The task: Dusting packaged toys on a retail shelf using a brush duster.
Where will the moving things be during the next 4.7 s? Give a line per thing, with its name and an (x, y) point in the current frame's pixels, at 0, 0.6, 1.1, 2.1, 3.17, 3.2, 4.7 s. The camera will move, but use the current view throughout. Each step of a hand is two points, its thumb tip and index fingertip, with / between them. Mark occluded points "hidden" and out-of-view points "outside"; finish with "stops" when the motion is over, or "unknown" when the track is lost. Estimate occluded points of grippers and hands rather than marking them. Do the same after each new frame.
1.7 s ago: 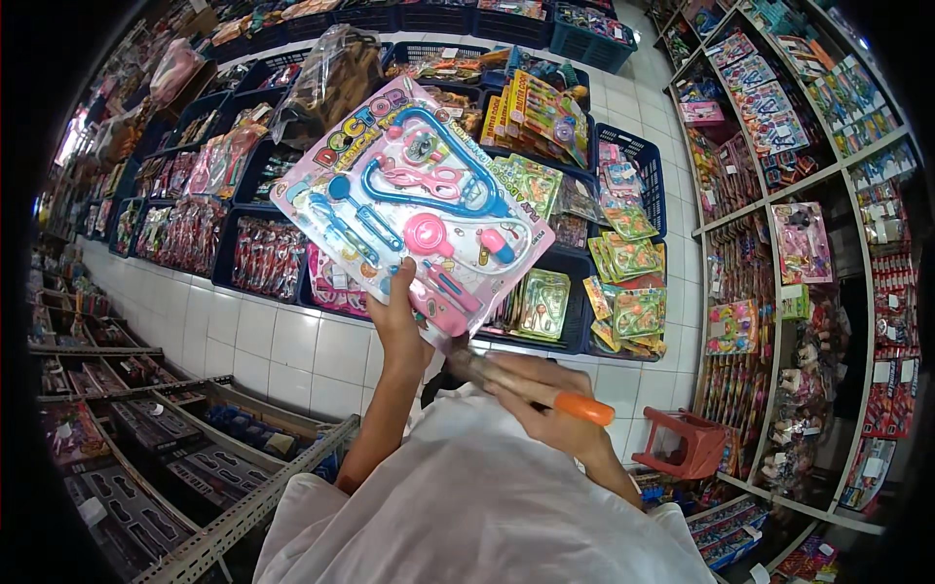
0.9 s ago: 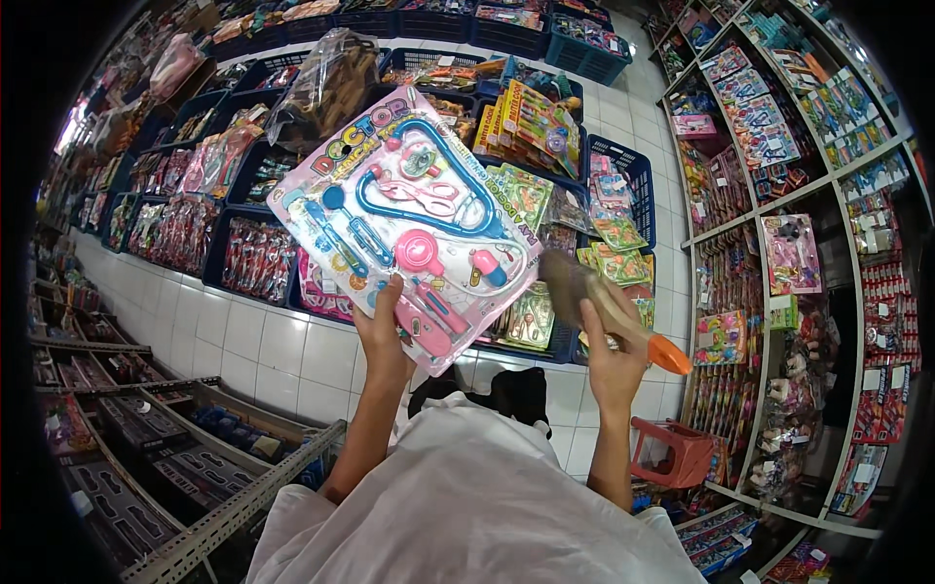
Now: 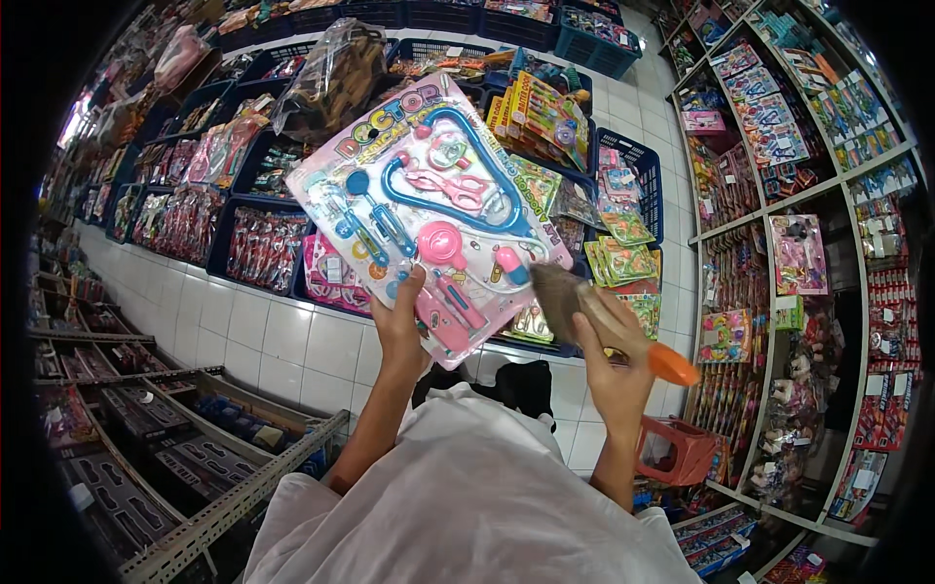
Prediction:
pink doctor toy set blister pack: (430, 212) (468, 220) (430, 207) (449, 216) (459, 222) (460, 222) (440, 221)
wooden brush with orange handle tip: (606, 324) (562, 305) (533, 338) (533, 324) (519, 376) (520, 376) (531, 351)
left hand: (416, 271)/(407, 256) (417, 277)/(449, 281) (374, 261)/(406, 248) (393, 273)/(429, 273) (400, 285)/(428, 287) (402, 287)/(430, 292) (388, 289)/(412, 277)
right hand: (578, 326)/(591, 298) (524, 320)/(566, 276) (506, 351)/(514, 322) (503, 332)/(522, 295) (510, 361)/(516, 338) (506, 359)/(512, 336) (506, 359)/(505, 338)

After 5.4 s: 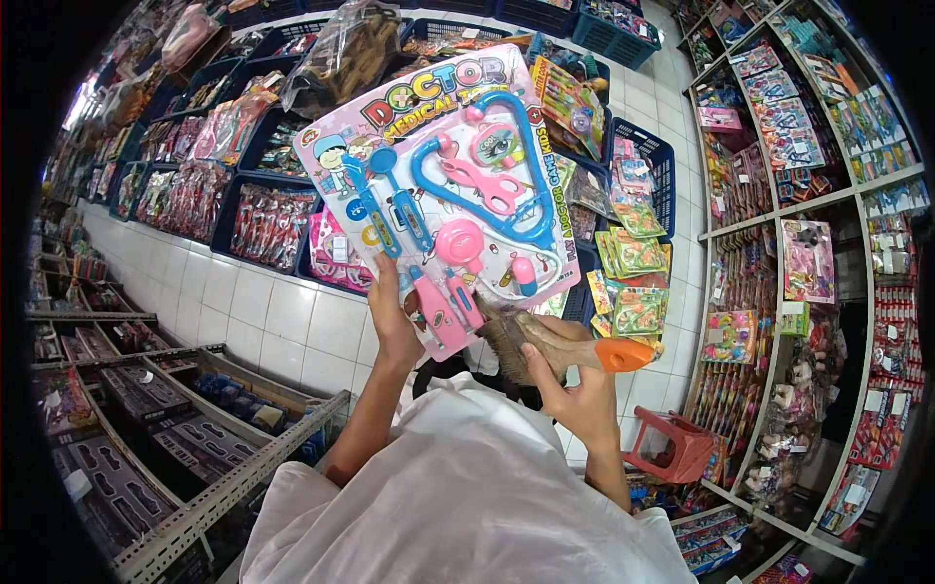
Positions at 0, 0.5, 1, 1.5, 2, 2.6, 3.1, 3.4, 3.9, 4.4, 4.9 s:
pink doctor toy set blister pack: (443, 193) (436, 196) (437, 196) (440, 198) (439, 190) (434, 187) (422, 186) (421, 193) (419, 192) (429, 196) (413, 188)
wooden brush with orange handle tip: (560, 345) (592, 355) (552, 330) (558, 338) (589, 351) (569, 342) (565, 352) (578, 367) (591, 341) (522, 353) (514, 356)
left hand: (377, 255)/(419, 243) (369, 253)/(401, 238) (381, 256)/(410, 242) (380, 260)/(411, 244) (377, 254)/(412, 238) (375, 255)/(404, 236) (369, 251)/(399, 230) (360, 245)/(386, 230) (360, 243)/(388, 236) (380, 254)/(412, 252) (352, 249)/(375, 233)
right hand: (534, 352)/(538, 333) (563, 358)/(587, 329) (523, 335)/(529, 308) (528, 344)/(536, 315) (561, 359)/(585, 322) (537, 350)/(548, 321) (538, 358)/(545, 332) (543, 371)/(550, 344) (560, 338)/(575, 313) (512, 336)/(520, 311) (517, 346)/(518, 318)

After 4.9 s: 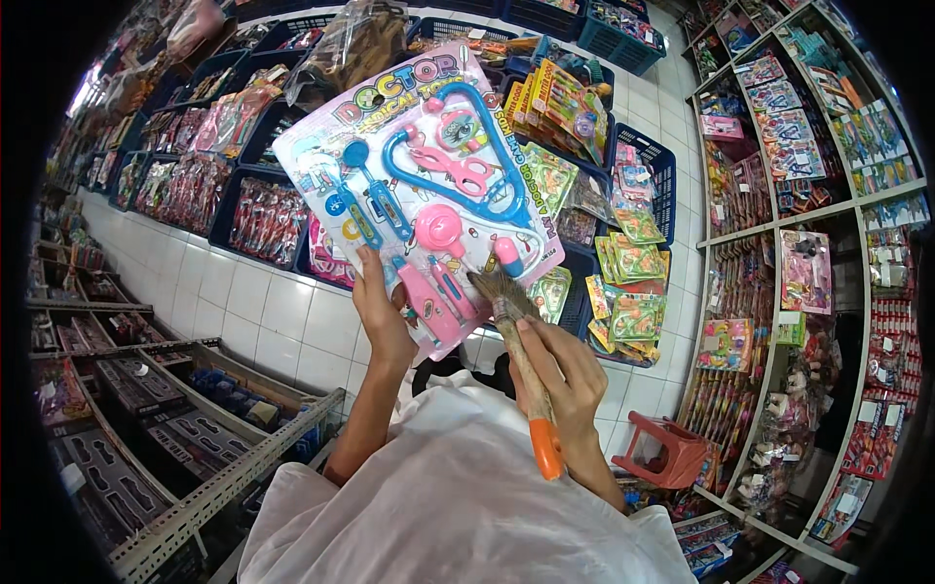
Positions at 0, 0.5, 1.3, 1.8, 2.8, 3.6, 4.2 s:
pink doctor toy set blister pack: (424, 191) (419, 193) (430, 209) (407, 201) (403, 197) (391, 206) (375, 194)
wooden brush with orange handle tip: (522, 362) (541, 364) (574, 345) (589, 363) (484, 386) (508, 381) (519, 367)
left hand: (361, 251)/(383, 234) (349, 236)/(375, 224) (359, 239)/(386, 238) (375, 239)/(391, 221) (404, 266)/(478, 265) (370, 264)/(406, 233) (346, 252)/(374, 234)
right hand: (524, 352)/(528, 325) (544, 352)/(538, 327) (570, 331)/(571, 311) (564, 359)/(588, 333) (477, 381)/(472, 356) (504, 376)/(499, 348) (517, 365)/(513, 338)

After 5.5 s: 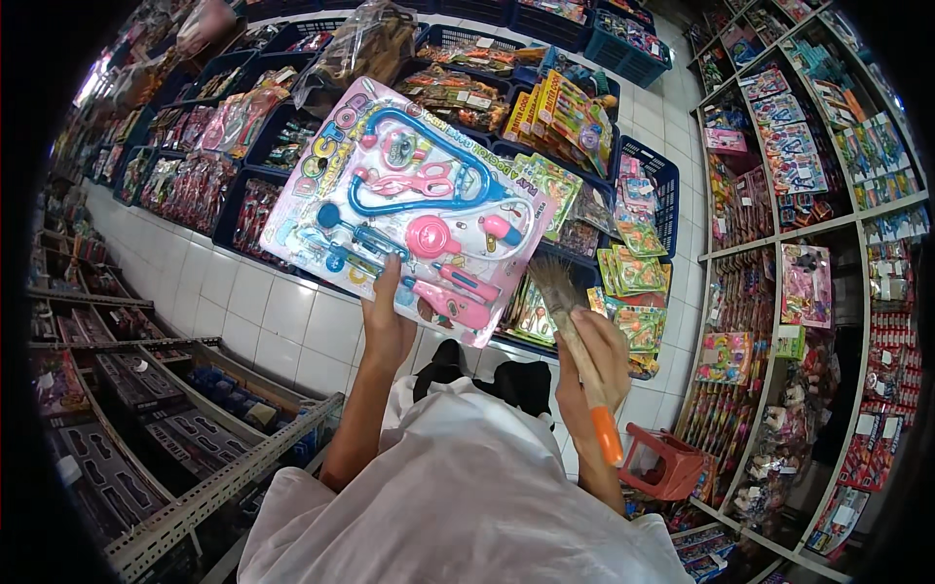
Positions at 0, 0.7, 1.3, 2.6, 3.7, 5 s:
pink doctor toy set blister pack: (408, 209) (437, 222) (463, 239) (461, 227) (474, 243) (476, 222)
wooden brush with orange handle tip: (579, 355) (551, 341) (538, 331) (560, 335) (599, 339) (529, 309)
left hand: (385, 257)/(402, 247) (423, 277)/(440, 279) (418, 276)/(450, 288) (443, 281)/(458, 241) (488, 310)/(527, 293) (427, 248)/(430, 237)
right hand: (565, 338)/(572, 316) (525, 356)/(549, 326) (518, 343)/(537, 319) (556, 329)/(553, 317) (603, 332)/(601, 325) (508, 314)/(530, 283)

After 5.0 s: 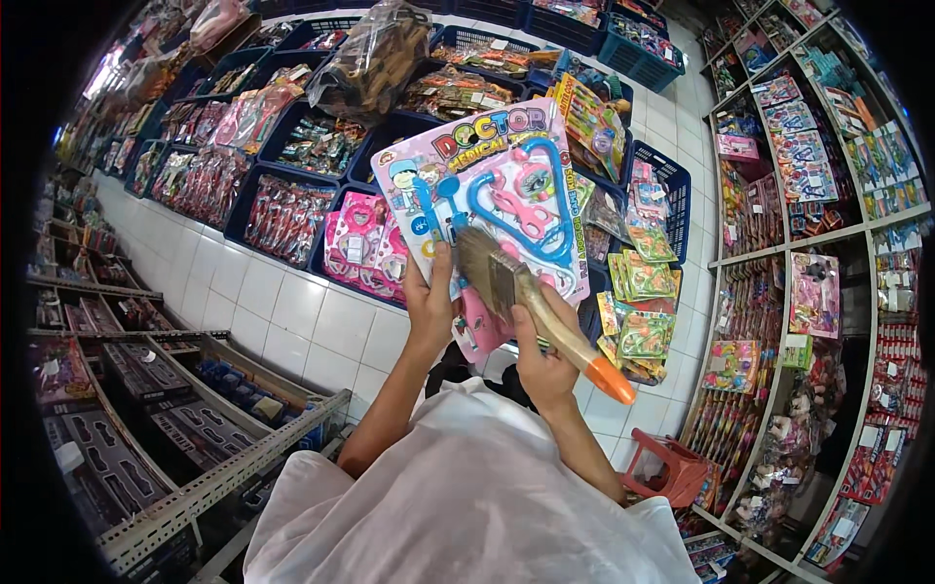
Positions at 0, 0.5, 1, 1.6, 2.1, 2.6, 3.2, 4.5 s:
pink doctor toy set blister pack: (488, 222) (439, 200) (470, 217) (404, 209) (405, 218) (423, 214) (424, 211) (437, 209)
wooden brush with orange handle tip: (538, 310) (559, 350) (548, 323) (518, 369) (515, 358) (568, 326) (531, 358) (575, 348)
left hand: (439, 245)/(441, 235) (387, 224)/(385, 208) (424, 261)/(419, 239) (346, 254)/(347, 240) (354, 259)/(357, 246) (360, 250)/(357, 233) (364, 249)/(360, 234) (376, 238)/(380, 230)
right hand: (517, 314)/(540, 283) (537, 356)/(539, 336) (520, 332)/(537, 301) (498, 380)/(494, 361) (501, 361)/(502, 343) (552, 330)/(554, 311) (513, 370)/(506, 352) (560, 344)/(569, 324)

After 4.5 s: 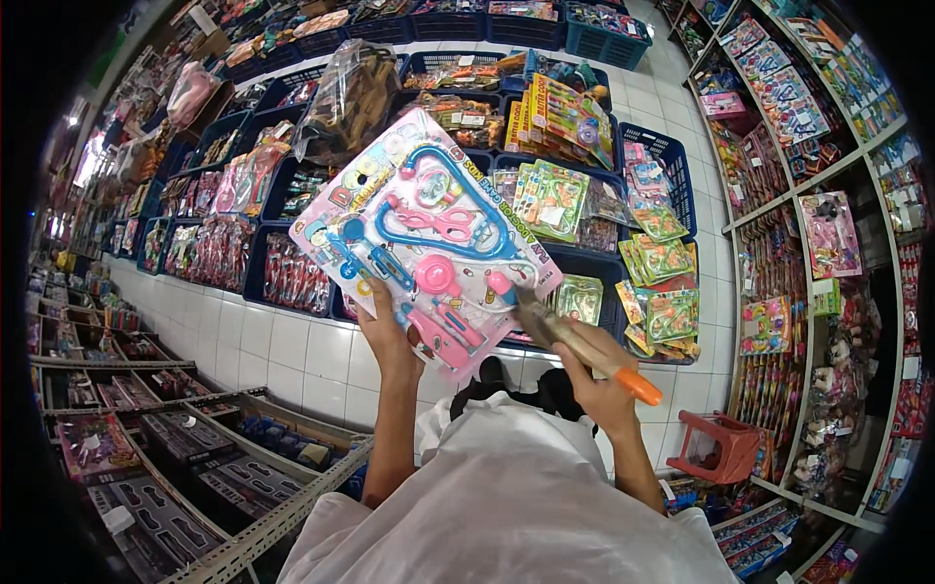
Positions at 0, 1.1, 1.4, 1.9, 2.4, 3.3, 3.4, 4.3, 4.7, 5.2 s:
pink doctor toy set blister pack: (424, 241) (488, 288) (462, 273) (433, 265) (437, 255) (448, 257) (458, 258) (475, 275) (469, 264) (428, 246)
wooden brush with orange handle tip: (581, 347) (666, 261) (624, 292) (604, 319) (576, 343) (537, 376) (541, 359) (531, 351) (549, 371) (498, 415)
left hand: (371, 281)/(376, 271) (453, 319)/(450, 314) (424, 304)/(417, 293) (401, 295)/(395, 284) (405, 287)/(400, 281) (422, 295)/(420, 291) (429, 294)/(429, 292) (431, 307)/(460, 308) (429, 306)/(465, 289) (377, 311)/(411, 292)
right hand: (566, 347)/(571, 326) (653, 270)/(680, 244) (609, 296)/(629, 268) (587, 325)/(598, 300) (564, 348)/(564, 328) (519, 383)/(512, 355) (519, 376)/(520, 342) (519, 370)/(515, 349) (528, 379)/(571, 342) (487, 414)/(482, 394)

